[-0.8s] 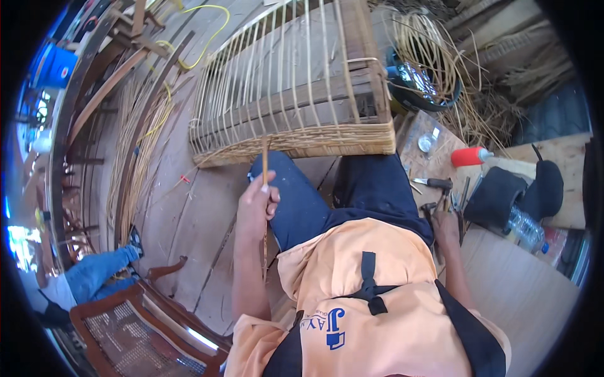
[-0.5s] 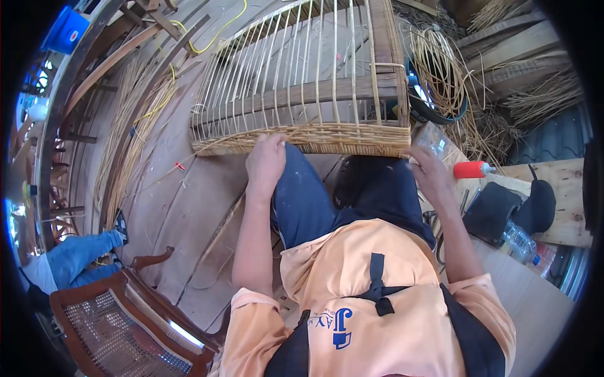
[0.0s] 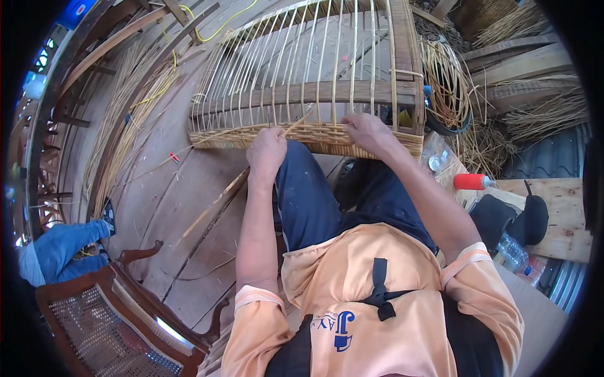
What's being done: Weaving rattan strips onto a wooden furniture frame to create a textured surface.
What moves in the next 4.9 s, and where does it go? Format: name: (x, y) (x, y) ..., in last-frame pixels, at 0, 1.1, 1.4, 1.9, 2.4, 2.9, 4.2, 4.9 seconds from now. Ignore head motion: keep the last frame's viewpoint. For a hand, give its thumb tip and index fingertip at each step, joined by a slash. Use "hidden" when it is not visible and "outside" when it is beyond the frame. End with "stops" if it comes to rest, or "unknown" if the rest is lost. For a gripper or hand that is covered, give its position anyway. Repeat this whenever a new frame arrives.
long rattan strip: (247, 172) (338, 120) (341, 119) (368, 121) (384, 126) (393, 132) (388, 149) (395, 144)
wooden furniture frame with rattan weave: (310, 80) (310, 80) (310, 80) (310, 80) (310, 80) (320, 83) (315, 65) (308, 70)
left hand: (282, 133)/(285, 132) (335, 121)/(331, 122) (338, 112)/(337, 110) (367, 127)/(360, 131) (374, 128)/(374, 122) (367, 142)/(370, 126) (379, 144)/(374, 135) (388, 148)/(394, 139)
right hand: (348, 124)/(346, 121) (359, 124)/(360, 128) (384, 123)/(387, 127) (403, 126)/(405, 124) (404, 126)/(411, 130) (419, 142)/(424, 145) (400, 156)/(401, 159) (435, 160)/(428, 161)

